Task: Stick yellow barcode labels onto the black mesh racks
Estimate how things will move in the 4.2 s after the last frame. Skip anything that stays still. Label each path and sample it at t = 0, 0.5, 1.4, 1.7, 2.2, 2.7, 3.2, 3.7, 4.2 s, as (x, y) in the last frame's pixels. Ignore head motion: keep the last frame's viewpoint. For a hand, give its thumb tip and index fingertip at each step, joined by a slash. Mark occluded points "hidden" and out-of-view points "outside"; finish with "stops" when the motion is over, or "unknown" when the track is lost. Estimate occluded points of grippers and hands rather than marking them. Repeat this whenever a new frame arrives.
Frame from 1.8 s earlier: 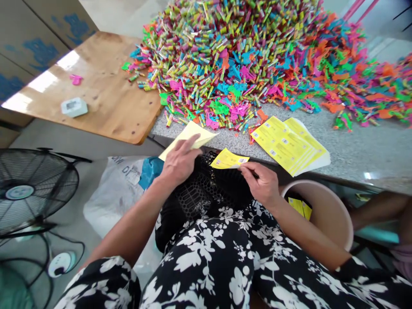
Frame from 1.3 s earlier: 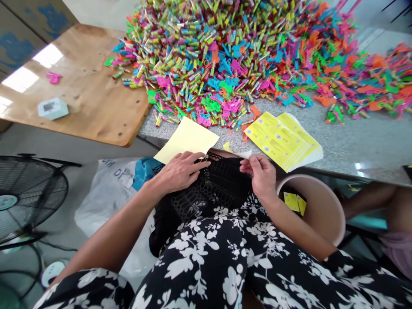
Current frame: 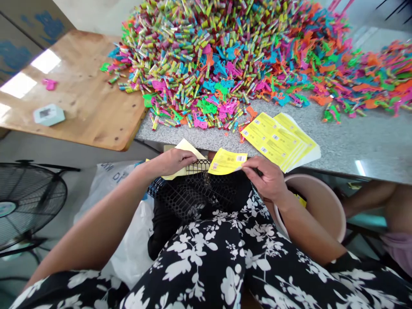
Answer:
yellow barcode label: (227, 161) (215, 171) (217, 172) (217, 172) (216, 172) (217, 172) (218, 172) (224, 170) (220, 173)
black mesh rack: (216, 170) (207, 172) (208, 173) (207, 173) (208, 173) (212, 172) (226, 170) stops
right hand: (244, 170)/(242, 168) (232, 177)/(228, 175) (233, 176)/(230, 175) (233, 177)/(230, 175) (233, 176)/(230, 175) (230, 183)/(229, 175) (211, 192)/(215, 170) (191, 198)/(200, 167) (222, 198)/(231, 168)

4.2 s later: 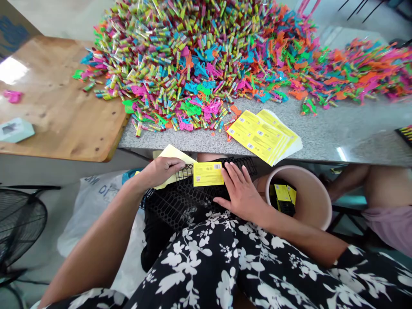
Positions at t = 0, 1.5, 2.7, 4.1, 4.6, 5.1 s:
partly used yellow label sheet: (171, 163) (178, 160) (212, 166) (105, 214) (171, 184) (161, 178)
yellow barcode label: (208, 174) (283, 186) stops
black mesh rack: (216, 172) (279, 175) stops
yellow barcode label: hidden hidden (211, 148) (260, 142) (242, 143) (277, 140)
left hand: (185, 166)/(184, 170) (129, 140)/(173, 135) (206, 172)/(212, 166) (124, 136)/(132, 136) (200, 173)/(206, 164) (195, 160)/(202, 164)
right hand: (214, 198)/(220, 168) (227, 172)/(229, 151) (202, 165)/(199, 157) (271, 150)/(266, 149) (257, 153)/(252, 152) (276, 152)/(271, 153)

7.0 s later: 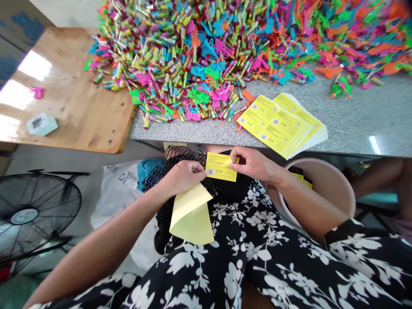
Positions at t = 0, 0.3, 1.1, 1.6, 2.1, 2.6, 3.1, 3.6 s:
partly used yellow label sheet: (192, 215) (193, 216) (197, 216) (199, 217) (198, 211) (189, 205) (176, 171) (213, 153)
yellow barcode label: (221, 167) (221, 168) (221, 170) (220, 170) (219, 171) (220, 172) (323, 188) (318, 212)
black mesh rack: (224, 173) (224, 174) (224, 176) (223, 174) (222, 173) (223, 174) (322, 191) (318, 207)
left hand: (204, 176)/(202, 180) (204, 177)/(203, 180) (205, 178)/(202, 181) (204, 179)/(209, 167) (213, 175)/(209, 167) (214, 180)/(213, 156) (159, 132)/(169, 143) (191, 131)/(209, 138)
right hand: (230, 166)/(235, 164) (229, 167)/(234, 165) (228, 168)/(232, 168) (229, 169)/(229, 167) (218, 189)/(220, 163) (227, 184)/(229, 164) (308, 201)/(336, 189) (222, 154)/(223, 136)

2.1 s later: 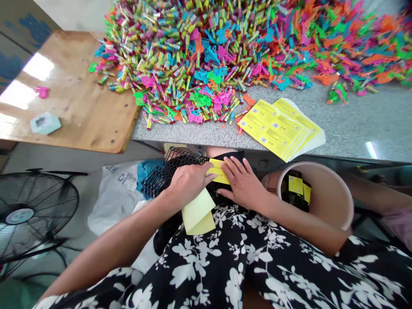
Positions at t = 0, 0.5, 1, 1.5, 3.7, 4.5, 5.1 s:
partly used yellow label sheet: (198, 212) (189, 206) (177, 172) (214, 154) (128, 192) hidden hidden
yellow barcode label: (220, 172) (221, 173) (321, 190) (317, 211) hidden hidden hidden
black mesh rack: (223, 174) (223, 175) (320, 193) (316, 206) hidden hidden hidden
yellow barcode label: hidden hidden hidden (232, 141) (217, 154) (213, 160) (158, 197)
black mesh rack: hidden hidden hidden hidden (164, 194) (164, 194) (164, 207)
left hand: (213, 176)/(210, 168) (214, 181)/(214, 158) (162, 133)/(171, 143) (193, 133)/(210, 140) (119, 176)/(120, 179) (156, 153)/(154, 155) (151, 192)/(154, 178)
right hand: (218, 190)/(220, 165) (228, 186)/(229, 166) (307, 203)/(334, 191) (224, 154)/(224, 138) (238, 162)/(235, 157) (233, 165)/(231, 162) (184, 201)/(173, 202)

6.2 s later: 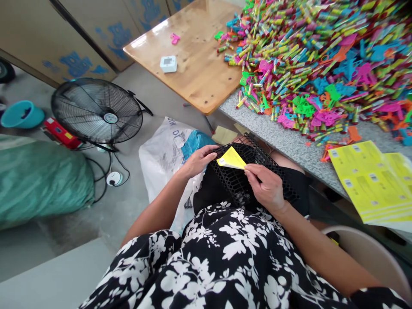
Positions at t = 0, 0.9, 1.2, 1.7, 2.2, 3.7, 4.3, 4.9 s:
yellow barcode label: (232, 159) (230, 162) (230, 164) (231, 167) (232, 167) (377, 252) (373, 249) (373, 249)
black mesh rack: (232, 176) (231, 177) (232, 178) (233, 177) (238, 172) (385, 261) (380, 266) (380, 266)
full yellow label sheet: (367, 177) (367, 177) (367, 177) (367, 177) (367, 177) (367, 177) (380, 164) (362, 162)
left hand: (218, 154)/(220, 148) (218, 153)/(221, 148) (218, 154)/(221, 147) (218, 153)/(220, 147) (230, 172)/(238, 161) (257, 155)/(250, 134) (292, 151)/(283, 141) (337, 154)/(328, 149)
right hand: (248, 173)/(242, 169) (246, 175)/(240, 171) (245, 176)/(239, 173) (240, 177)/(238, 177) (228, 193)/(232, 172) (369, 243)/(390, 242) (367, 185)/(358, 182) (350, 182)/(352, 176)

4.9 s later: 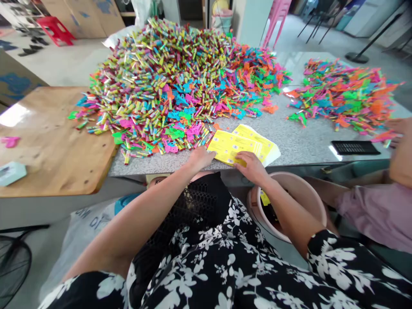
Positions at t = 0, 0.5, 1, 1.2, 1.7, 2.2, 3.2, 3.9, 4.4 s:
full yellow label sheet: (230, 149) (238, 143) (217, 161) (226, 157) (204, 181) (194, 161) (179, 176) (173, 193) (171, 202)
left hand: (215, 154)/(212, 153) (214, 146)/(212, 146) (188, 144)/(184, 141) (203, 168)/(192, 136) (206, 179)/(201, 174) (176, 163)/(196, 166) (176, 176)/(171, 178) (173, 195)/(177, 179) (161, 198)/(175, 181)
right hand: (235, 164)/(234, 159) (237, 157)/(240, 146) (236, 147)/(231, 141) (229, 153)/(227, 152) (209, 162)/(209, 161) (197, 175)/(199, 165) (188, 177)/(185, 177) (184, 184)/(188, 179) (188, 196)/(181, 183)

